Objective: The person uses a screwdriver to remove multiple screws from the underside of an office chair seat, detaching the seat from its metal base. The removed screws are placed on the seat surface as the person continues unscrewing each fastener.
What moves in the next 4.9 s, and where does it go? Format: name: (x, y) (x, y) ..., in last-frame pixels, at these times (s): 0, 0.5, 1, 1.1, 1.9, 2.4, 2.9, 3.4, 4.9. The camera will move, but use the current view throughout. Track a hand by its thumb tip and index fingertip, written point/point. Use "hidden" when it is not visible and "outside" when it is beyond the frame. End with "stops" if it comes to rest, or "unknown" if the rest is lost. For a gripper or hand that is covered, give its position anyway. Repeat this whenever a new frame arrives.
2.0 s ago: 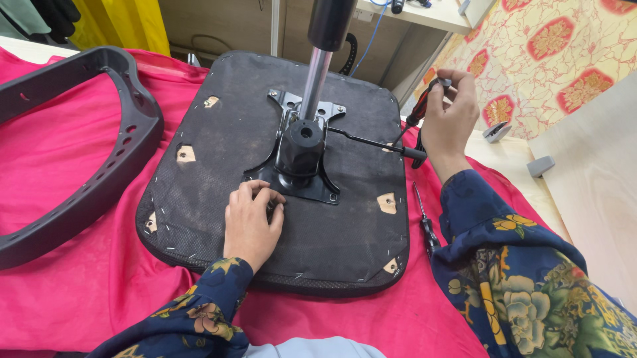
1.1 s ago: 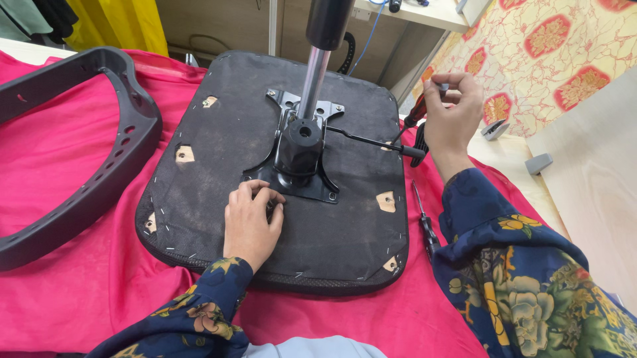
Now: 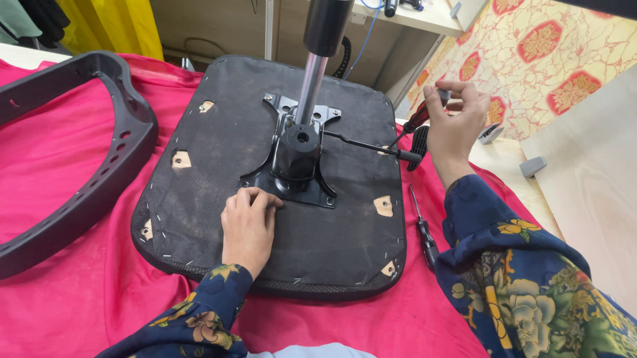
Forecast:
right hand: (431, 88)/(442, 83) (422, 86)/(428, 81) (428, 86)/(434, 77) (424, 86)/(431, 80) (438, 87)/(442, 78) (435, 87)/(439, 78) (431, 84)/(436, 80) (427, 87)/(434, 84) (427, 85)/(428, 79)

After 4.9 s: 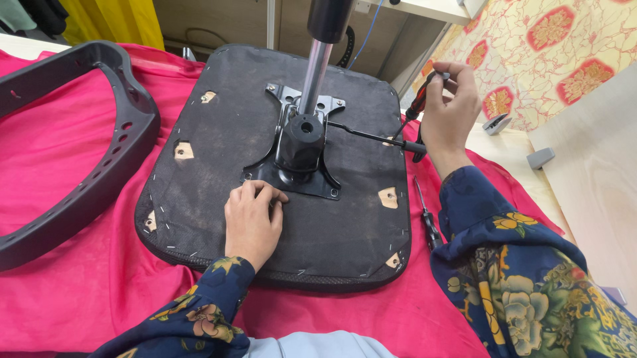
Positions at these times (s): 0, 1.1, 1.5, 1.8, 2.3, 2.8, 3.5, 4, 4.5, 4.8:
right hand: (435, 74)/(436, 68) (444, 76)/(447, 68) (440, 74)/(449, 72) (451, 78)/(454, 70) (453, 78)/(456, 73) (450, 76)/(456, 71) (457, 79)/(461, 71) (446, 77)/(452, 71) (439, 76)/(447, 73) (456, 79)/(459, 68)

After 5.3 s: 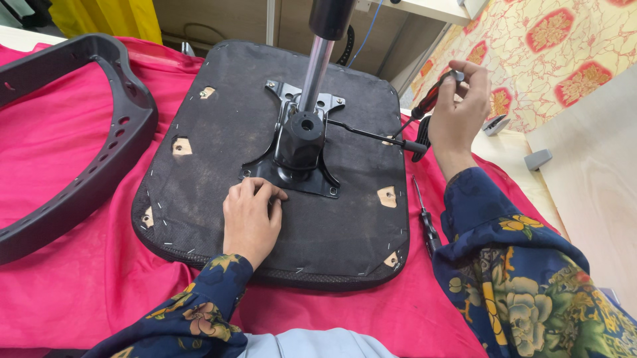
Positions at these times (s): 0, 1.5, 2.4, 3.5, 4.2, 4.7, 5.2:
right hand: (449, 76)/(453, 67) (448, 77)/(450, 67) (433, 74)/(440, 71) (450, 80)/(454, 69) (448, 75)/(456, 68) (445, 76)/(448, 65) (434, 71)/(433, 61)

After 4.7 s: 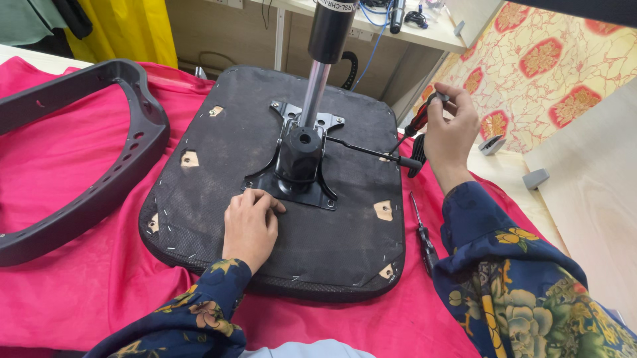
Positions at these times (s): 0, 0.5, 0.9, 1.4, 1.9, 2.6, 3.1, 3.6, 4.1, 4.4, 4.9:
red and black screwdriver: (416, 123) (408, 123) (410, 124) (420, 126) (411, 123) (401, 122) (409, 124) (413, 122) (425, 122) stops
left hand: (271, 211)/(278, 210) (272, 212)/(279, 211) (274, 211)/(280, 210) (272, 209)/(273, 203) (275, 216)/(267, 203) (273, 213)/(268, 201) stops
right hand: (435, 97)/(438, 87) (425, 93)/(424, 83) (418, 94)/(425, 89) (434, 98)/(438, 87) (428, 99)/(435, 88) (413, 98)/(418, 89) (418, 94)/(423, 91) (429, 92)/(436, 87) (450, 97)/(450, 88) (442, 93)/(447, 91) (443, 96)/(447, 94)

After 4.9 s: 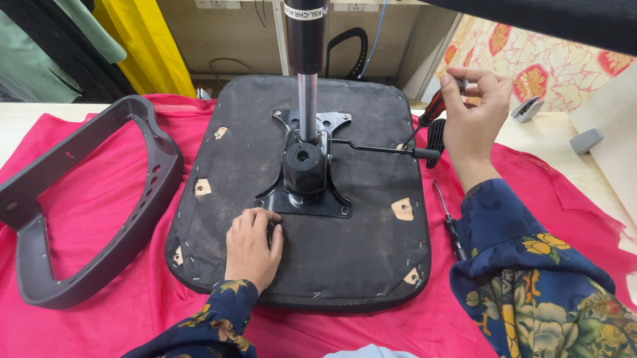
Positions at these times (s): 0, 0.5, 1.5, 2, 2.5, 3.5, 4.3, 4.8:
right hand: (448, 77)/(454, 73) (435, 73)/(439, 62) (444, 71)/(444, 63) (450, 76)/(447, 69) (452, 76)/(454, 64) (445, 76)/(450, 70) (456, 78)/(455, 69) (442, 77)/(444, 70)

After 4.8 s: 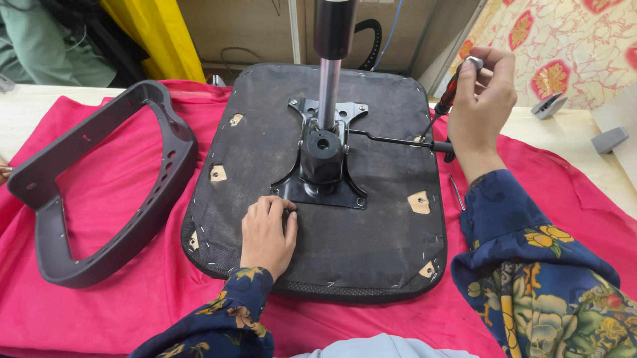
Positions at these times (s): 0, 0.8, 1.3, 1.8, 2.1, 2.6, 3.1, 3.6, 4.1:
right hand: (470, 64)/(472, 56) (456, 70)/(460, 61) (467, 59)/(466, 49) (462, 64)/(461, 51) (452, 66)/(461, 61) (469, 66)/(476, 55) (479, 65)/(478, 54) (485, 67)/(485, 55) (474, 63)/(473, 53)

